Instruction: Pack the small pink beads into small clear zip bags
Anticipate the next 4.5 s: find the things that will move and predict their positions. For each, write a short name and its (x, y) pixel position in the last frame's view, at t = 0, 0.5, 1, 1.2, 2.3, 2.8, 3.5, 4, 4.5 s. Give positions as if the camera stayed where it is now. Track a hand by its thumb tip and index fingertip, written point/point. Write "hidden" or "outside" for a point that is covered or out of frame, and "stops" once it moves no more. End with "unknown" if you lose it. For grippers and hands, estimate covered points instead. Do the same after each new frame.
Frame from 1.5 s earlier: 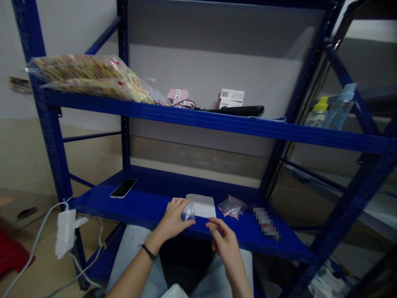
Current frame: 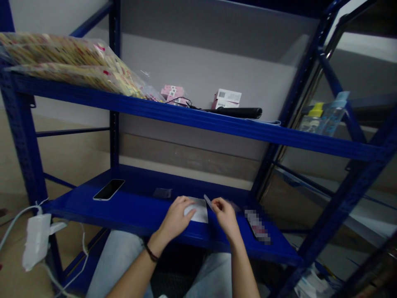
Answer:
small clear zip bag: (200, 214) (181, 219) (181, 222) (183, 223) (196, 210) (192, 215) (186, 223) (189, 211) (196, 206)
left hand: (191, 205)/(194, 201) (181, 220)/(182, 227) (181, 229)/(186, 233) (180, 228)/(183, 235) (183, 261)/(182, 252) unknown

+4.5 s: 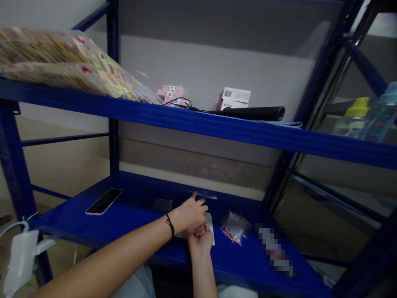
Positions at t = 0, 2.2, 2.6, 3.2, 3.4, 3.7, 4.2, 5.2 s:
small clear zip bag: hidden (236, 224) (230, 226) (188, 233) (187, 236) (185, 243) (183, 243) (180, 244)

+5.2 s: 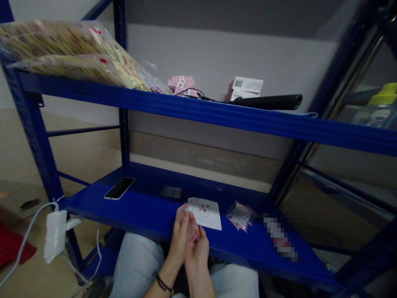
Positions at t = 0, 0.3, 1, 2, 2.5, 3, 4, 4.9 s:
small clear zip bag: (191, 226) (177, 199) (163, 190) hidden hidden hidden hidden hidden
small clear zip bag: hidden hidden hidden hidden (239, 212) (208, 224) (189, 222) (186, 225)
left hand: (188, 213)/(188, 207) (174, 194)/(175, 195) (165, 190)/(166, 185) (197, 219)/(200, 214) (194, 214)/(197, 211) (210, 224)/(212, 222) (196, 227)/(202, 231) (206, 223)/(206, 227)
right hand: (198, 225)/(192, 221) (211, 201)/(207, 205) (203, 199)/(203, 201) (238, 198)/(234, 195) (250, 214)/(244, 211) (208, 226)/(205, 227) (196, 229)/(193, 227) (200, 233)/(197, 232)

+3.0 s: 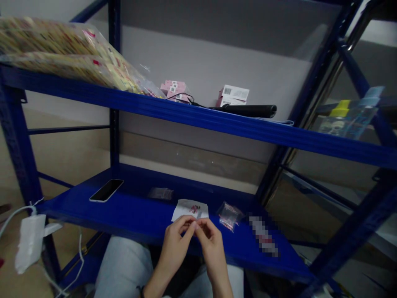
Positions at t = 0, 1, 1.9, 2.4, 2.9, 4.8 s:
small clear zip bag: (195, 223) (177, 222) (175, 225) (173, 226) (170, 217) hidden
left hand: (197, 223)/(199, 221) (184, 227)/(190, 230) (194, 222)/(194, 226) (166, 213)/(172, 209) (168, 209)/(170, 205) (170, 221)/(172, 218)
right hand: (195, 225)/(193, 226) (184, 228)/(181, 227) (188, 233)/(185, 232) (180, 230)/(176, 229) (191, 222)/(189, 220) (237, 213)/(233, 209)

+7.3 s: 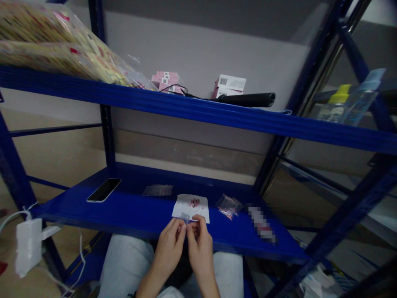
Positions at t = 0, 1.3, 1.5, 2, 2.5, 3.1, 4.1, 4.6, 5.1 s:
small clear zip bag: (185, 219) (177, 219) (180, 228) (167, 202) (148, 185) (149, 190) hidden hidden hidden
small clear zip bag: hidden hidden hidden hidden hidden hidden (227, 202) (192, 219) (186, 218)
left hand: (185, 225)/(188, 231) (168, 208)/(176, 205) (173, 213)/(178, 207) (166, 198)/(167, 196) (150, 182)/(148, 178) (159, 194)/(160, 188) (192, 221)/(196, 219) (195, 217)/(195, 214) (189, 219)/(186, 224)
right hand: (190, 226)/(187, 221) (193, 226)/(188, 225) (194, 226)/(187, 221) (215, 193)/(212, 200) (195, 190)/(195, 195) (195, 193)/(194, 196) (233, 199)/(232, 202) (194, 217)/(190, 215) (189, 222)/(183, 218)

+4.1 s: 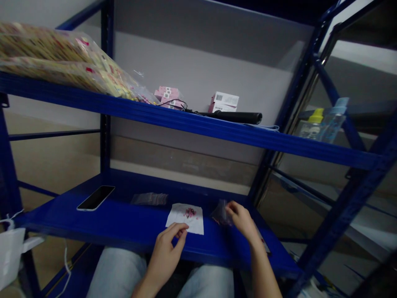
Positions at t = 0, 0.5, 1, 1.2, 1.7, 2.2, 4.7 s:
small clear zip bag: (221, 211) (186, 228) (180, 227) (180, 230) (175, 223) (179, 227) (137, 197)
left hand: (187, 230)/(191, 228) (189, 226)/(190, 223) (183, 228)/(181, 233) (182, 229)/(179, 234) (178, 230)/(181, 237) (173, 227)/(173, 235) (140, 196)/(142, 191)
right hand: (227, 208)/(226, 211) (189, 225)/(184, 224) (183, 231)/(177, 227) (181, 233)/(177, 230) (179, 230)/(178, 233) (185, 229)/(184, 232) (193, 201)/(193, 205)

